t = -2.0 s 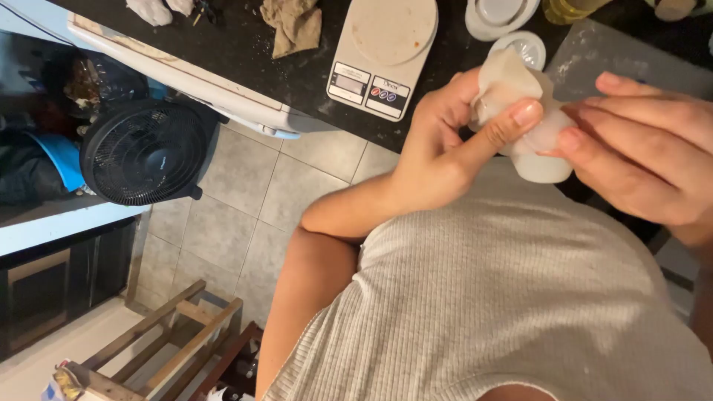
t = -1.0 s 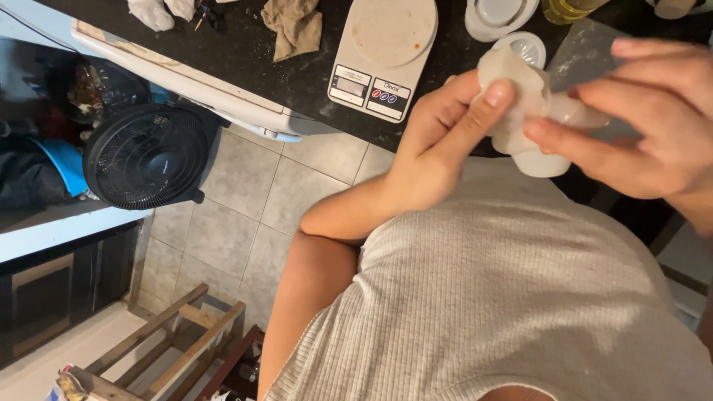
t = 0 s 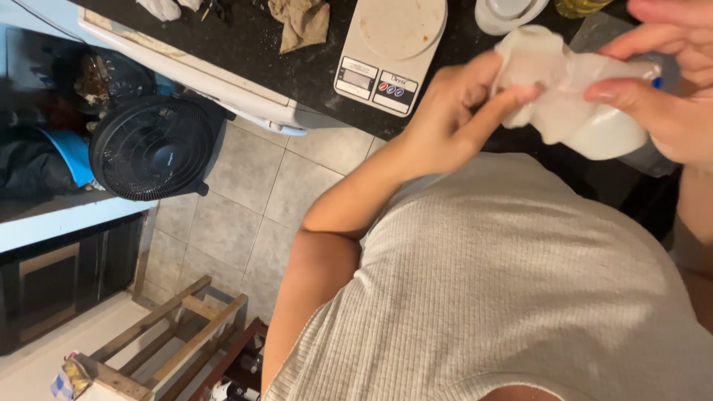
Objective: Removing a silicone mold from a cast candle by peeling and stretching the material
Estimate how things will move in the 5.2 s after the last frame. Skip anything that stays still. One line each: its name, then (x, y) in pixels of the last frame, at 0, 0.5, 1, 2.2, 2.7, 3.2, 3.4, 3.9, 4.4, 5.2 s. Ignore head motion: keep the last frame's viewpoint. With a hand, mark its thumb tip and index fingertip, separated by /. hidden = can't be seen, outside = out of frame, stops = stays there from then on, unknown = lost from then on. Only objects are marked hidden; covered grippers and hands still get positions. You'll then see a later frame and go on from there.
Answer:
translucent white silicone mold with candle inside: (570, 96) (579, 87) (569, 86) (576, 5) outside outside (629, 8) (640, 27) (637, 33) (658, 55)
left hand: (530, 95)/(543, 73) (552, 65)/(567, 64) (540, 50)/(557, 47) (553, 23)/(570, 7) outside (505, 30)/outside (527, 34)/(558, 2) (622, 102)/(606, 29) (605, 79)/(589, 16) (586, 98)/(603, 65)
right hand: (589, 86)/(638, 7) (606, 64)/(636, 6) (567, 143)/(581, 38) (542, 83)/outside (529, 31)/outside (534, 62)/(554, 28) (584, 90)/(643, 29) (661, 47)/outside (687, 4)/outside (629, 114)/(655, 78)

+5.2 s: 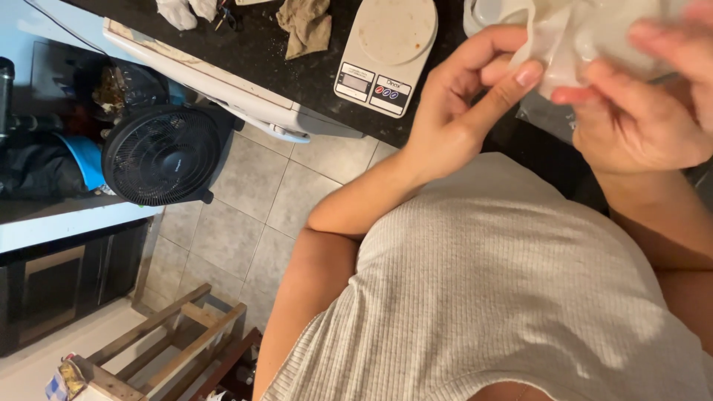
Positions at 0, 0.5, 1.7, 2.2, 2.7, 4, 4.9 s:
translucent white silicone mold with candle inside: (590, 39) (606, 44) (589, 23) (567, 31) (553, 46) (516, 29) (556, 46)
left hand: (534, 74)/(547, 48) (533, 93)/(544, 67) (471, 83)/(541, 19) (523, 70)/(524, 23) (524, 66)/(511, 30) (493, 58)/(479, 35) (502, 76)/(494, 60)
right hand: (574, 92)/(595, 62) (589, 115)/(608, 63) (529, 112)/(540, 15) unknown

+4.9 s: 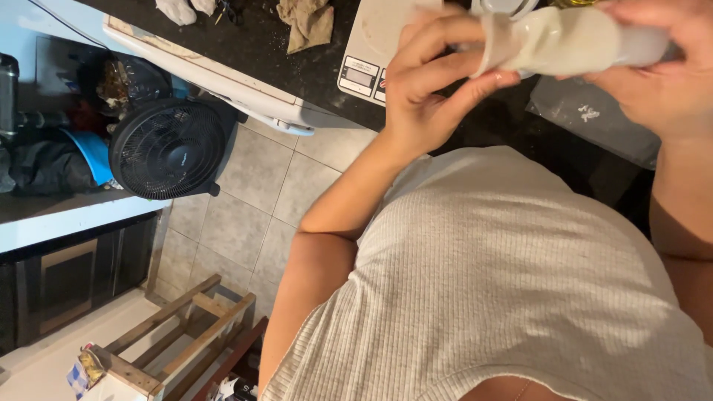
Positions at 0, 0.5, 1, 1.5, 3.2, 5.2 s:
translucent white silicone mold with candle inside: (570, 41) (548, 44) (523, 37) (524, 36) (554, 42) (549, 60)
left hand: (512, 78)/(504, 60) (490, 38)/(501, 34) (480, 35)/(496, 44) (481, 55)/(498, 51) (539, 63)/(496, 67) (525, 90)/(462, 53)
right hand: (566, 58)/(611, 8) outside/(648, 34) (546, 71)/outside (580, 61)/outside (580, 62)/(577, 52) (527, 60)/(632, 29)

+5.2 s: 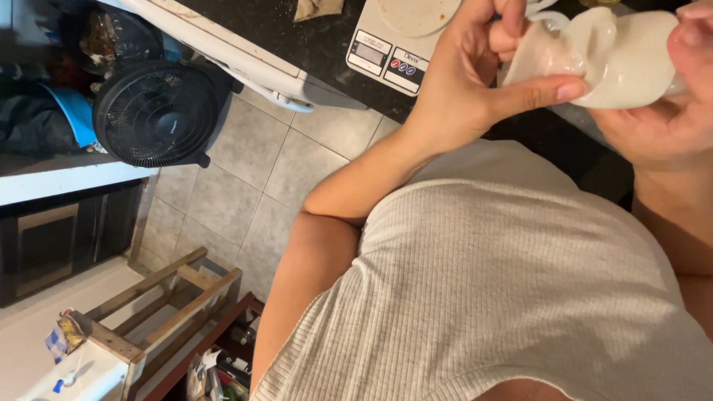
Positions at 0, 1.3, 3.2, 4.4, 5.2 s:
translucent white silicone mold with candle inside: (596, 61) (566, 41) (614, 29) (570, 52) (545, 34)
left hand: (575, 92)/(509, 45) (586, 73)/(571, 37) (556, 78)/outside (564, 61)/(533, 79) (566, 41)/(556, 16)
right hand: (561, 58)/(690, 36) (587, 53)/(601, 17) outside (670, 18)/outside (563, 77)/(592, 32)

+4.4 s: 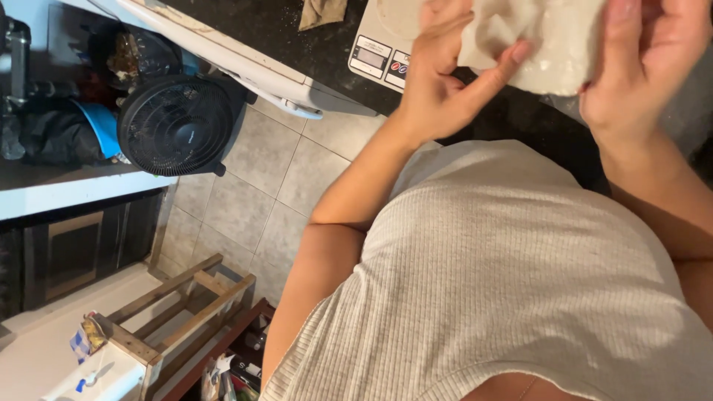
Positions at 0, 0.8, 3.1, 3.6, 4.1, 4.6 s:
translucent white silicone mold with candle inside: (537, 42) (503, 25) (512, 57) (516, 53) (518, 20) (519, 13)
left hand: (525, 50)/(502, 69) (525, 31)/(514, 8) (530, 60)/(526, 46) (520, 47)/(514, 31) (512, 36)/(495, 17) (489, 28)/(485, 13)
right hand: (629, 5)/outside (521, 64)/(545, 21) unknown

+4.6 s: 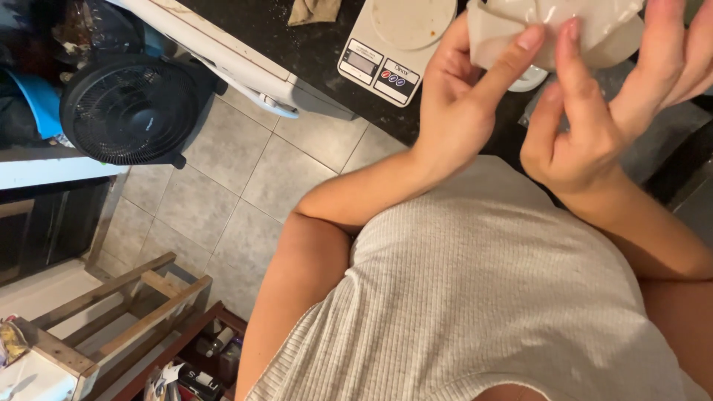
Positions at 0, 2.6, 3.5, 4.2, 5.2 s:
translucent white silicone mold with candle inside: (555, 29) (590, 42) (575, 38) (611, 43) (627, 53)
left hand: (532, 41)/(528, 24) (524, 59)/(532, 20) (512, 73)/(539, 42) (502, 68)/(566, 23) (454, 9)/(555, 36)
right hand: (574, 77)/(563, 15) (661, 63)/outside (560, 80)/(584, 78) (542, 83)/(555, 7) (614, 89)/(602, 74)

